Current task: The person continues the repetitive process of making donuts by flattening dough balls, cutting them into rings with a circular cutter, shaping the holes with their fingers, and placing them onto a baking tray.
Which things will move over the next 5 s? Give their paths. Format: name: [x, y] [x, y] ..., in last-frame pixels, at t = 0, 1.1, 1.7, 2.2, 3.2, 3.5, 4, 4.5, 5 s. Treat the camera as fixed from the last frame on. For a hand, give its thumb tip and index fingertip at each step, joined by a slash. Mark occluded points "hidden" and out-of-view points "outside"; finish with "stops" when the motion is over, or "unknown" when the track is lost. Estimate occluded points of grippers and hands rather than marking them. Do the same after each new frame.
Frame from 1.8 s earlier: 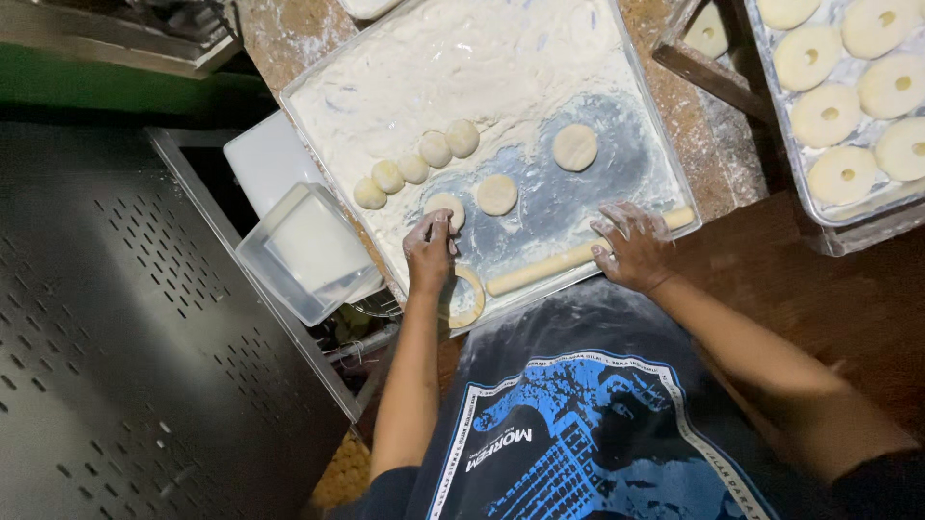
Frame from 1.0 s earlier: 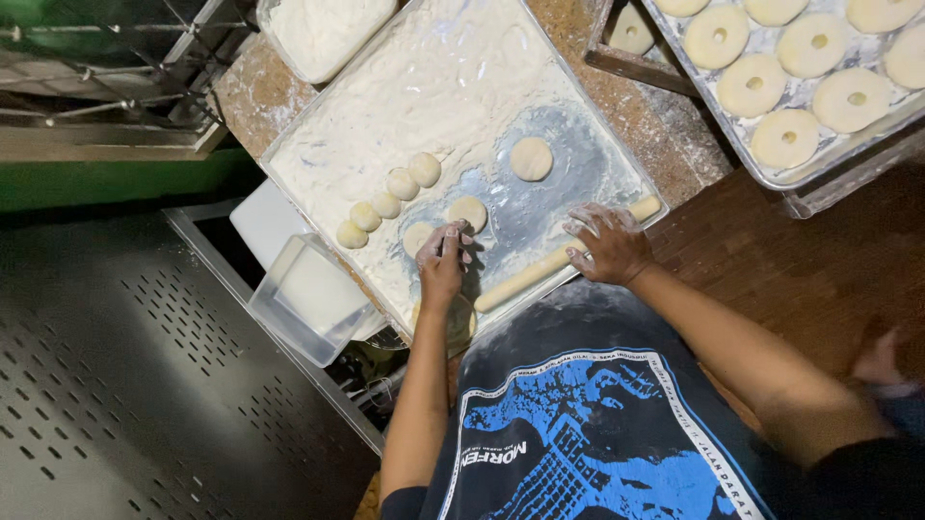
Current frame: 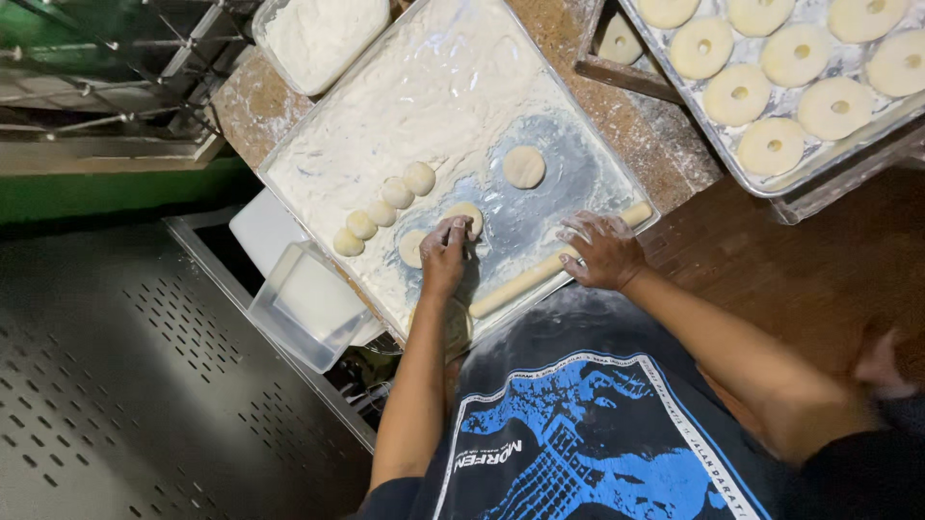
small metal hole cutter: [465, 224] [524, 177] [530, 171] [523, 213] [529, 270] stops
raw donut: [523, 168] [523, 168] [523, 168] [523, 163] [537, 200] [612, 177] outside outside outside
raw donut: [462, 218] [462, 218] [462, 218] [462, 218] [470, 227] [436, 245] [501, 259] [541, 259] [627, 193]
left hand: [460, 229]/[470, 230] [524, 175]/[534, 177] [531, 167]/[541, 170] [531, 222]/[535, 216] [477, 237]/[461, 229] [447, 245]/[421, 246] [500, 275]/[493, 263] [538, 267]/[531, 258] [632, 206]/[612, 192]
right hand: [562, 264]/[560, 243] [570, 268]/[570, 252] [571, 268]/[573, 253] [535, 176]/[542, 150] [544, 207]/[532, 192] [653, 156]/[623, 147] outside outside outside

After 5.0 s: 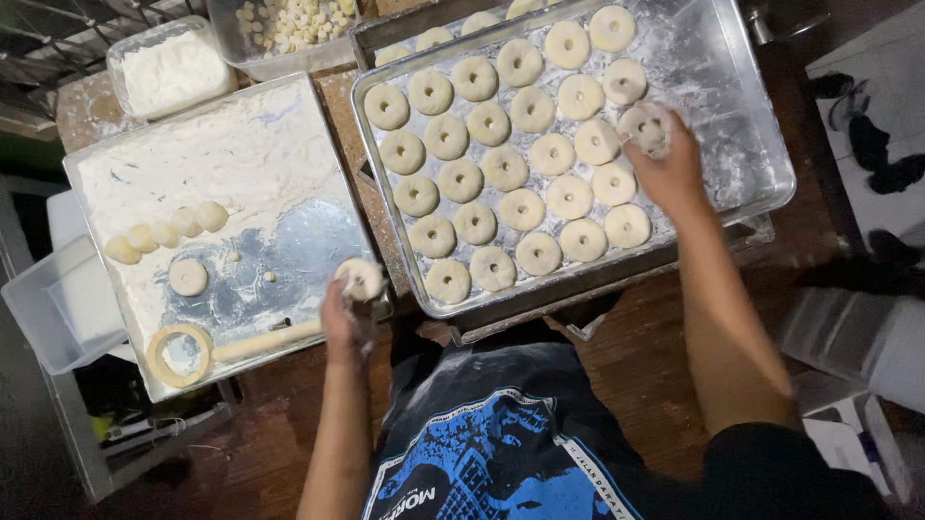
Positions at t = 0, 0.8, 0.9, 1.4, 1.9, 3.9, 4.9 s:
raw donut: [358, 279] [672, 165] [668, 168] [649, 170] hidden hidden hidden
raw donut: [188, 276] [188, 276] [188, 276] [188, 276] [194, 278] [193, 278] [700, 199]
left hand: [348, 288]/[351, 274] [399, 259]/[391, 235] [388, 260]/[379, 238] [272, 274]/[264, 259] [195, 292]/[185, 268] [170, 285]/[192, 263] [656, 216]/[688, 186]
right hand: [625, 157]/[636, 123] [651, 191]/[684, 161] [650, 191]/[675, 161] [629, 179]/[643, 166] [287, 275]/[283, 252] unknown

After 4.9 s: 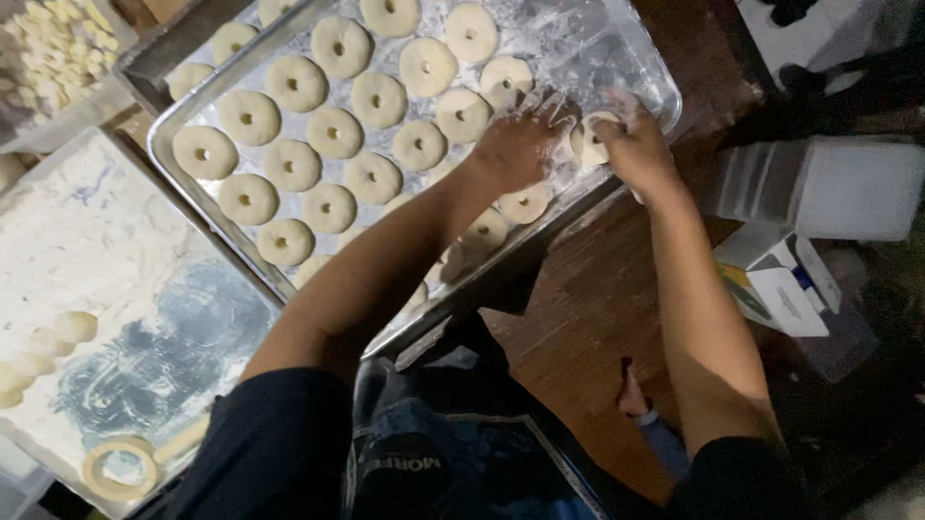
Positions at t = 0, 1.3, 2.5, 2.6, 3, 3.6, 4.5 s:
raw donut: [596, 137] [575, 162] hidden hidden hidden hidden hidden
dough ball: hidden hidden outside outside outside [28, 350] [144, 409]
dough ball: hidden hidden [42, 361] [12, 349] [61, 292] [118, 275] [190, 362]
left hand: [556, 171]/[580, 126] [438, 165]/[439, 121] outside outside outside [33, 372]/[27, 352] [141, 443]/[144, 419]
right hand: [604, 131]/[610, 104] [564, 190]/[578, 151] [39, 395]/[29, 367] outside/[5, 365] [33, 325]/[37, 292] [108, 307]/[92, 289] [183, 399]/[173, 378]

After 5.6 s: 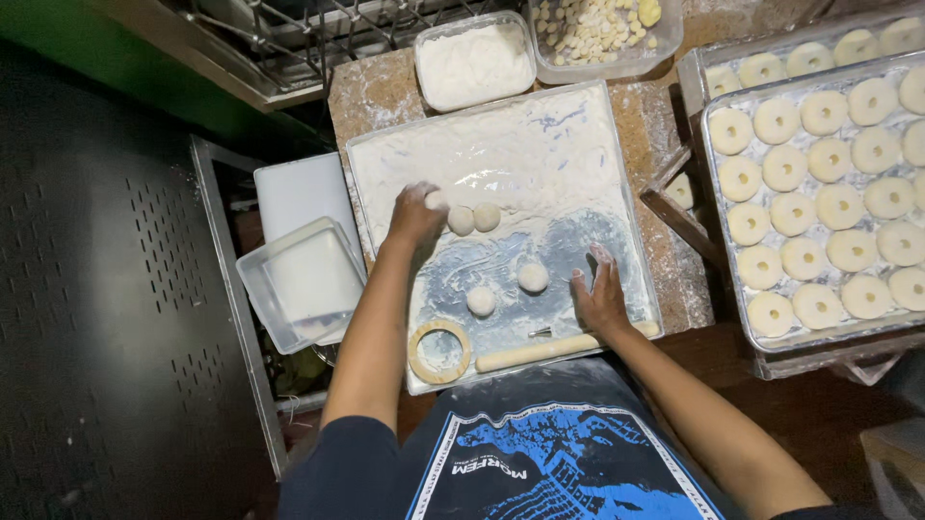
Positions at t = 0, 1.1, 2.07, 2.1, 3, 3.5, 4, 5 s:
dough ball: [533, 276] hidden [514, 288] [513, 287] [512, 285] [519, 287] stops
dough ball: [435, 202] [559, 251] [556, 255] [556, 255] [556, 255] [556, 263] [563, 268] [567, 269]
left hand: [445, 214]/[436, 198] [549, 285]/[546, 255] [487, 316]/[471, 283] [486, 315]/[472, 283] [486, 309]/[486, 282] [486, 317]/[482, 282] [524, 309]/[531, 276] [484, 307]/[477, 282]
right hand: [578, 281]/[593, 258] [577, 289]/[585, 253] [522, 311]/[512, 291] [522, 311]/[512, 291] [521, 309]/[507, 288] [553, 293]/[544, 263] [567, 294]/[559, 264] [570, 294]/[559, 268]

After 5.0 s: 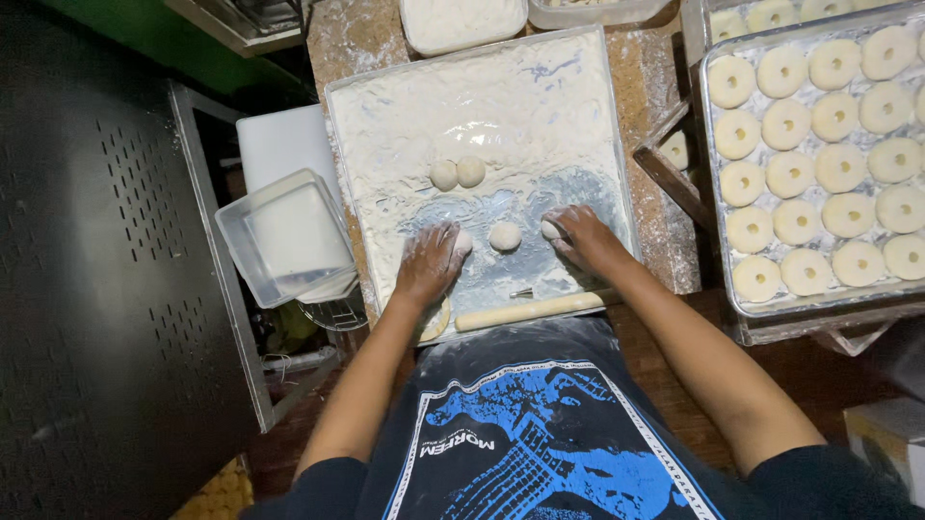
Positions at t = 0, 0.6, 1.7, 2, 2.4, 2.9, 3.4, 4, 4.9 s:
wooden rolling pin: [538, 308] [538, 308] [538, 308] [541, 310] [527, 279] [506, 238] [511, 231] [513, 235] [514, 219]
left hand: [463, 262]/[458, 236] [464, 270]/[464, 242] [460, 284]/[448, 238] [444, 304]/[428, 295] [474, 293]/[460, 293] [449, 242]/[440, 253] [482, 231]/[459, 198] [492, 247]/[454, 197] [495, 209]/[454, 155]
right hand: [554, 252]/[544, 225] [551, 254]/[541, 223] [568, 272]/[567, 231] [590, 318]/[601, 303] [581, 268]/[596, 273] [558, 217]/[570, 219] [542, 227]/[548, 187] [539, 238]/[556, 190] [536, 198]/[566, 143]

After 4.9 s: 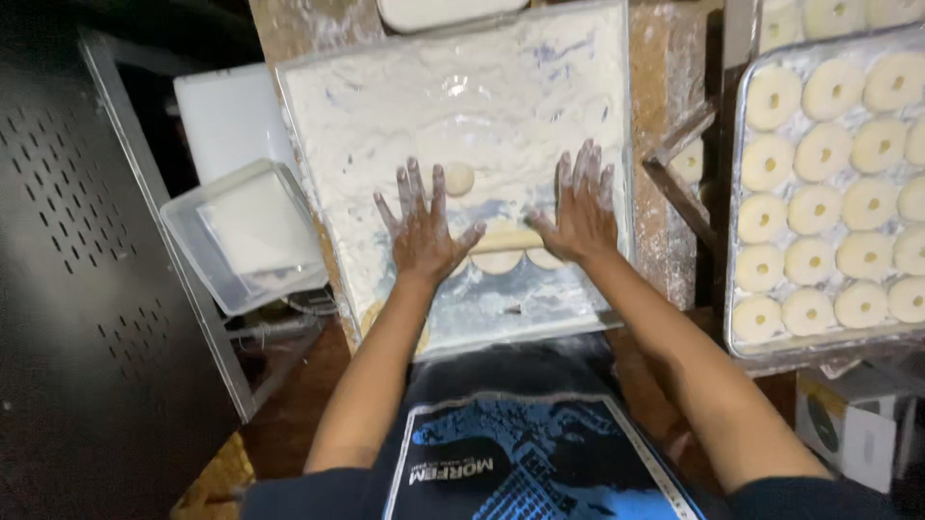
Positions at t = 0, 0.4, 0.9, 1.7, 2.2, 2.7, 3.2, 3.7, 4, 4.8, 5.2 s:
wooden rolling pin: [504, 240] [505, 212] [505, 282] [508, 310] [508, 310] [508, 310] [508, 310] [508, 310] [509, 308] [499, 243] [501, 282]
dough ball: [445, 253] [445, 253] [445, 253] [447, 258] [434, 256] [432, 280] stops
dough ball: [497, 256] [497, 256] [497, 256] [493, 254] [493, 234] [495, 251] [495, 275] stops
left hand: [483, 222]/[437, 160] [479, 187]/[430, 131] [488, 286]/[444, 228] [449, 261]/[453, 227] [432, 254]/[425, 239] [502, 296]/[496, 251] [522, 324]/[503, 261] [521, 319]/[501, 254] [455, 330]/[453, 296] [468, 304]/[429, 250] [467, 339]/[437, 282]
right hand: [529, 209]/[569, 146] [541, 174]/[586, 118] [535, 286]/[570, 231] [502, 263]/[498, 235] [523, 257]/[526, 226] [559, 259]/[565, 235] [570, 246]/[575, 219] [566, 244]/[579, 217] [574, 335]/[578, 299] [546, 274]/[582, 217] [544, 303]/[579, 248]

